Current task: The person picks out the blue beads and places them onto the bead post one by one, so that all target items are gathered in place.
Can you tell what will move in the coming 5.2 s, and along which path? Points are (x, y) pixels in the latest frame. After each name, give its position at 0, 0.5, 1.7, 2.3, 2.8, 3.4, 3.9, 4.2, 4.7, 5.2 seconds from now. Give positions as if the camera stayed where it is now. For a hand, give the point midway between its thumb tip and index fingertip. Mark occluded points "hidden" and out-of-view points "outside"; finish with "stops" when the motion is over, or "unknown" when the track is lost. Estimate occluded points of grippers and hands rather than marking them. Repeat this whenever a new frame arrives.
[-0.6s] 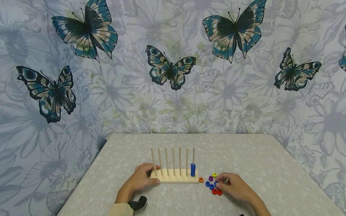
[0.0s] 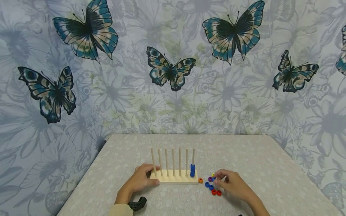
blue bead: (215, 179) (213, 176) (211, 163) (208, 155) (204, 151) (200, 148) (197, 146) (195, 146) stops
right hand: (209, 180) (208, 177) (206, 163) (204, 155) (200, 151) (196, 148) (192, 147) (191, 147) stops

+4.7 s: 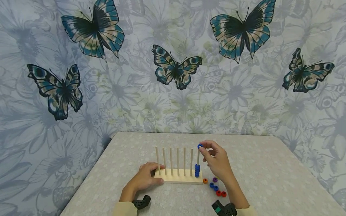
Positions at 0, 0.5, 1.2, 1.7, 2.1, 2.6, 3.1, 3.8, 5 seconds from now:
blue bead: (200, 146) (199, 147) (198, 147) (198, 149) (198, 150) (198, 155) (197, 163) stops
right hand: (195, 146) (194, 146) (194, 147) (193, 148) (193, 149) (195, 148) (201, 146) (208, 146) (219, 161)

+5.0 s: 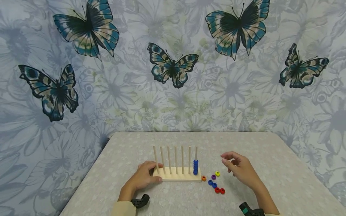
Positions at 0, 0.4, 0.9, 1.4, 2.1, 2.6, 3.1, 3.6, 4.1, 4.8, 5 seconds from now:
right hand: (217, 158) (214, 165) (212, 173) (210, 180) (210, 183) (210, 184) (209, 184) (210, 185) (210, 184) (209, 187) (209, 187)

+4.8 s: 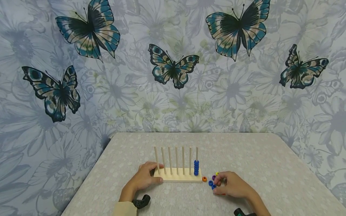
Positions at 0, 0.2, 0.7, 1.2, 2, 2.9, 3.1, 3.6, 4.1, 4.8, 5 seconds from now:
blue bead: (214, 187) (214, 187) (214, 186) (213, 186) (214, 185) (213, 173) (213, 166) (212, 155) (210, 144) (203, 141) (199, 142)
right hand: (210, 187) (209, 187) (209, 188) (209, 187) (209, 186) (208, 174) (208, 168) (208, 156) (205, 145) (197, 142) (194, 144)

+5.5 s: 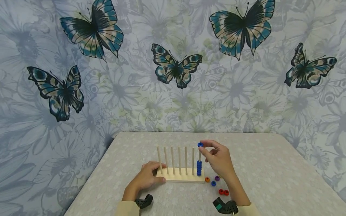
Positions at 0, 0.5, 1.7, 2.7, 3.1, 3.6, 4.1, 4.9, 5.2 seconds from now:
blue bead: (200, 145) (200, 146) (200, 149) (200, 160) stops
right hand: (195, 146) (195, 148) (195, 149) (201, 146) (204, 147) (210, 155) (212, 166) (210, 176) (209, 179)

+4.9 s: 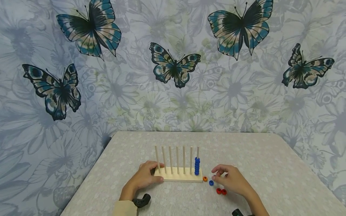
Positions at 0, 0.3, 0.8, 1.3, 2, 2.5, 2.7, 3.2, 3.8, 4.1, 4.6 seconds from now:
blue bead: (211, 183) (211, 183) (211, 183) (211, 183) (211, 182) (211, 182) (211, 181) (211, 182) (211, 182) (210, 180) (210, 175)
right hand: (207, 175) (206, 179) (207, 182) (206, 182) (205, 183) (206, 183) (206, 182) (206, 183) (205, 183) (205, 182) (205, 175)

